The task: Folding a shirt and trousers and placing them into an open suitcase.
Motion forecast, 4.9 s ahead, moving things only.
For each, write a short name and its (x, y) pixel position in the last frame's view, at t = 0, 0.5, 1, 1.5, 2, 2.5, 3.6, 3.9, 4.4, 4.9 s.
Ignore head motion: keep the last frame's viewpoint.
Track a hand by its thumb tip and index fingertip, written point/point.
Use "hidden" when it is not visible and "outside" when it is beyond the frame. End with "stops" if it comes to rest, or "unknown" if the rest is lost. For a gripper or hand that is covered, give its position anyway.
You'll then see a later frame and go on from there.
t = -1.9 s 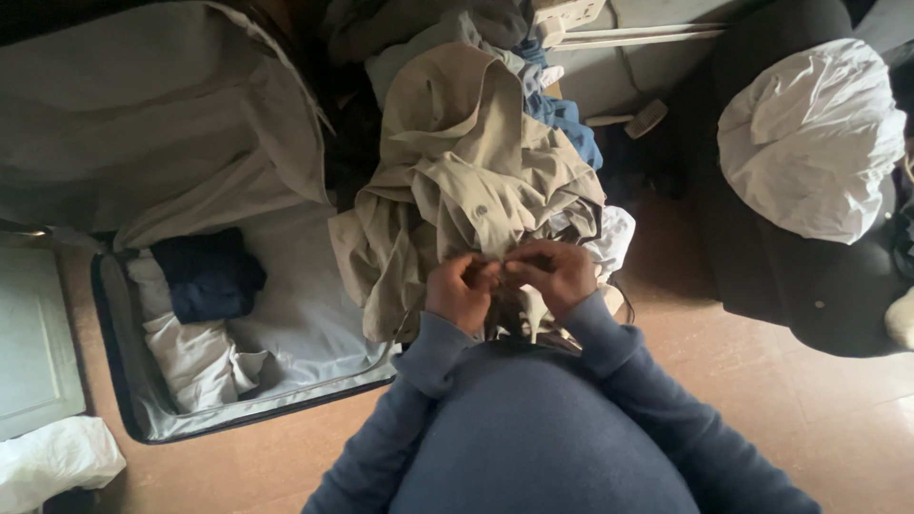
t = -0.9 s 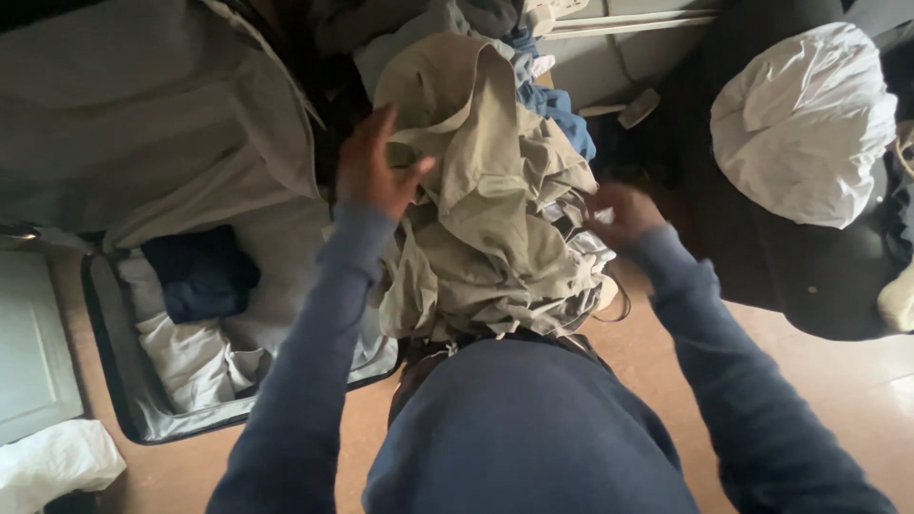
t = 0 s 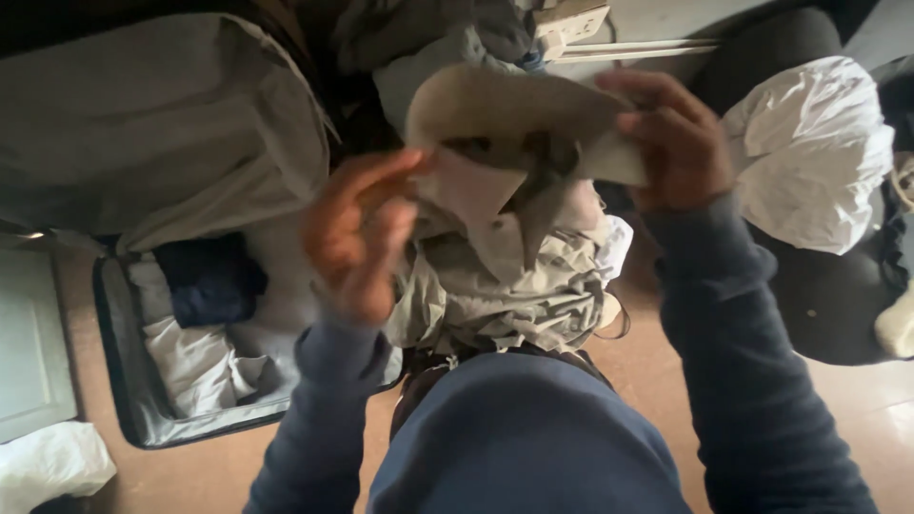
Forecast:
beige button-up shirt: (500, 214) (486, 237) (493, 234) (492, 228) (487, 240) (478, 238) (479, 232) (477, 233) (472, 228) (471, 227)
left hand: (399, 213)/(405, 154) (473, 186)/(528, 136) (505, 192)/(512, 180) (446, 172)/(440, 159) (475, 218)/(456, 222) (472, 251)/(473, 244) (484, 251)/(476, 247) (480, 250)/(477, 248) (476, 262)/(475, 256) (479, 261)/(476, 253)
right hand: (631, 124)/(611, 92) (521, 181)/(550, 126) (497, 178)/(510, 159) (513, 178)/(510, 173) (505, 219)/(501, 209) (499, 248)/(495, 241) (503, 251)/(500, 243) (513, 253)/(504, 246) (492, 272)/(497, 252) (493, 263)/(495, 247)

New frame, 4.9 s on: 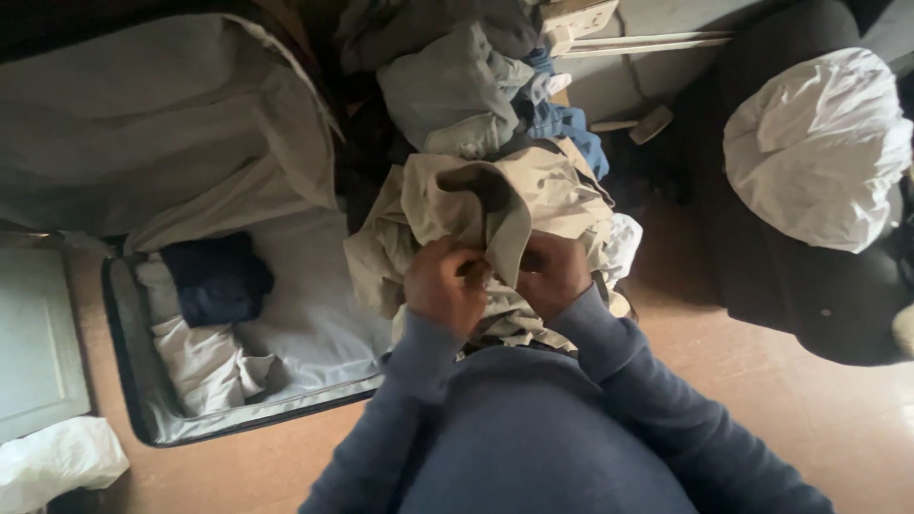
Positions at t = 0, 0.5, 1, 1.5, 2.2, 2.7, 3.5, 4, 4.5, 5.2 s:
beige button-up shirt: (474, 231) (475, 232) (472, 232) (467, 244) (474, 259) (476, 265) (468, 263) (463, 266) (464, 267) (471, 260)
left hand: (482, 265)/(479, 257) (489, 266)/(479, 258) (490, 270)/(485, 260) (499, 299)/(489, 293) (436, 253)/(437, 224) (433, 264)/(437, 247) (391, 268)/(385, 248) (384, 269)/(390, 228) (400, 251)/(411, 246) (462, 293)/(436, 245)
right hand: (496, 268)/(499, 251) (508, 252)/(500, 249) (503, 260)/(499, 246) (504, 216)/(508, 178) (510, 230)/(497, 226) (496, 248)/(481, 230) (507, 255)/(507, 242) (528, 247)/(516, 221) (528, 258)/(511, 236) (532, 252)/(522, 224)

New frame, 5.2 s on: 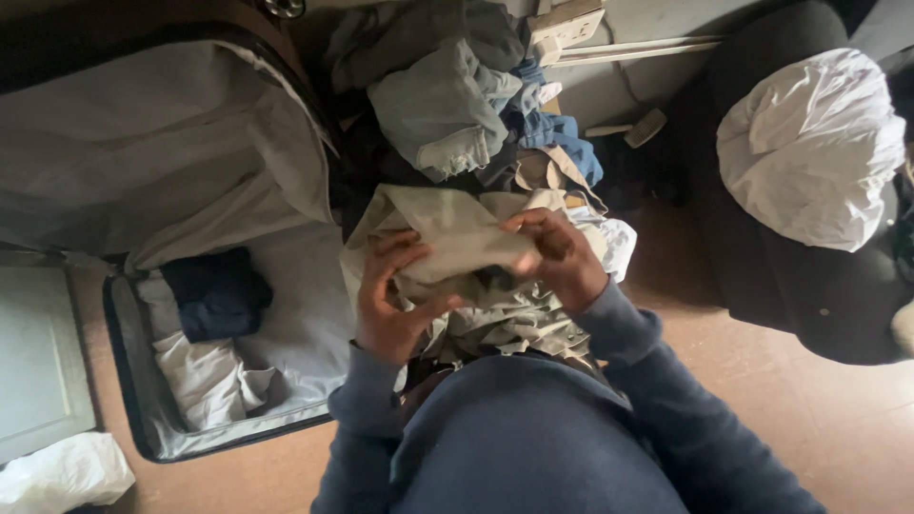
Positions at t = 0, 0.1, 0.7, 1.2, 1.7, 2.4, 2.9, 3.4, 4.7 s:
beige button-up shirt: (464, 264) (463, 261) (468, 260) (484, 226) (489, 223) (456, 225) (438, 256) (441, 257) (449, 248)
left hand: (456, 298)/(428, 251) (433, 286)/(430, 253) (409, 272)/(407, 247) (363, 168)/(357, 128) (417, 179)/(390, 146) (322, 195)/(316, 209) (356, 217)/(345, 219) (379, 195)/(378, 193) (299, 232)/(301, 225)
right hand: (524, 254)/(514, 227) (505, 283)/(506, 236) (533, 227)/(520, 207) (542, 96)/(531, 92) (560, 160)/(556, 149) (589, 180)/(582, 173) (432, 214)/(436, 227) (437, 219)/(439, 213) (578, 166)/(572, 159)

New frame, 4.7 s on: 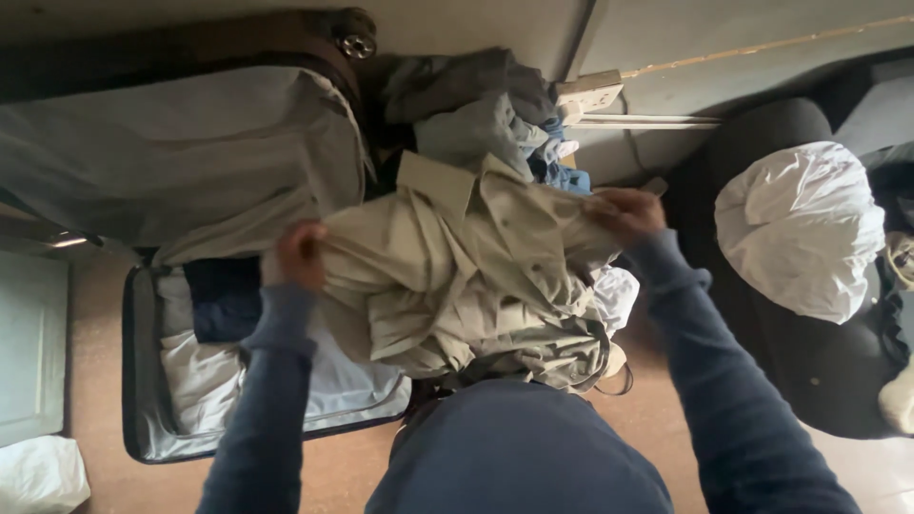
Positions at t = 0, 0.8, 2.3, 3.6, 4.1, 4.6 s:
beige button-up shirt: (464, 271) (512, 252) (466, 249) (486, 182) (484, 199) (481, 219)
left hand: (320, 240)/(323, 235) (387, 209)/(362, 191) (175, 156)/(161, 152) (151, 147)/(148, 144) unknown
right hand: (594, 208)/(589, 201) (704, 123)/(694, 123) (692, 227)/(672, 186) unknown

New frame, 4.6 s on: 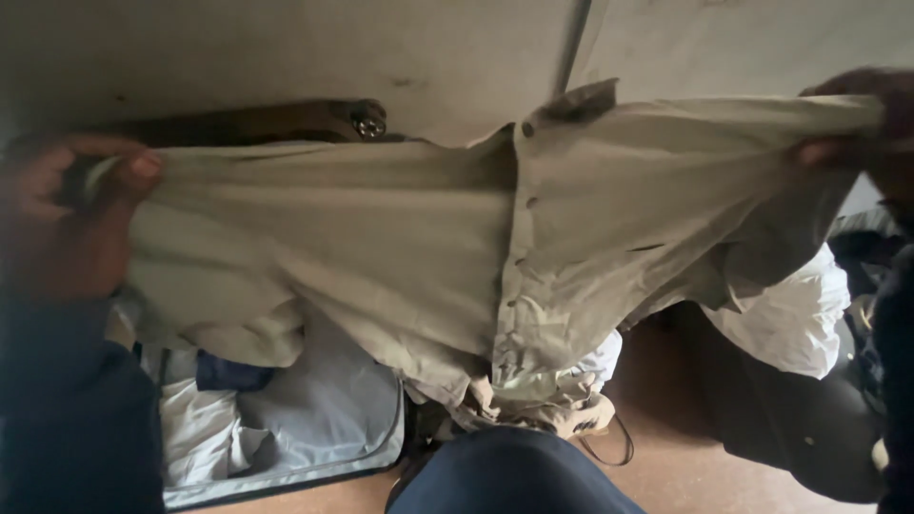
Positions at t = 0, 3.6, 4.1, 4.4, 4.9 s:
beige button-up shirt: (478, 250) (500, 176) (510, 222) (511, 268) (485, 240)
left hand: (147, 178)/(138, 169) (106, 50)/(94, 27) outside (145, 99)/(184, 59) (136, 14)/outside

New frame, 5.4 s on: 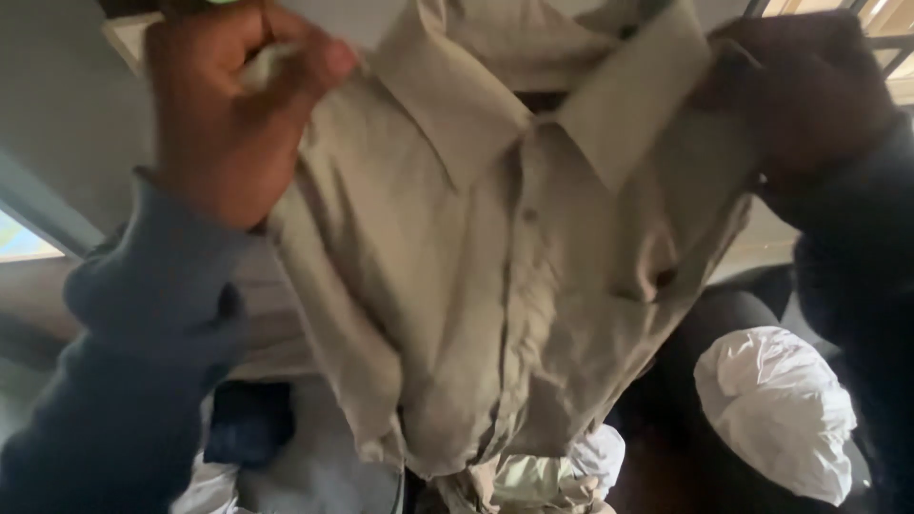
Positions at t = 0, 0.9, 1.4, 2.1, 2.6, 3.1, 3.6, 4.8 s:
beige button-up shirt: (507, 257) (496, 288) (497, 263) (520, 236) (516, 249) (464, 244) (479, 245) (553, 160)
left hand: (334, 87)/(334, 96) (443, 179)/(397, 156) (528, 55)/outside unknown
right hand: (759, 66)/(717, 70) (612, 155)/(621, 122) (529, 71)/(549, 33) (589, 34)/(588, 17) (560, 141)/(564, 60) (540, 306)/(531, 286) (551, 353)/(544, 343) unknown

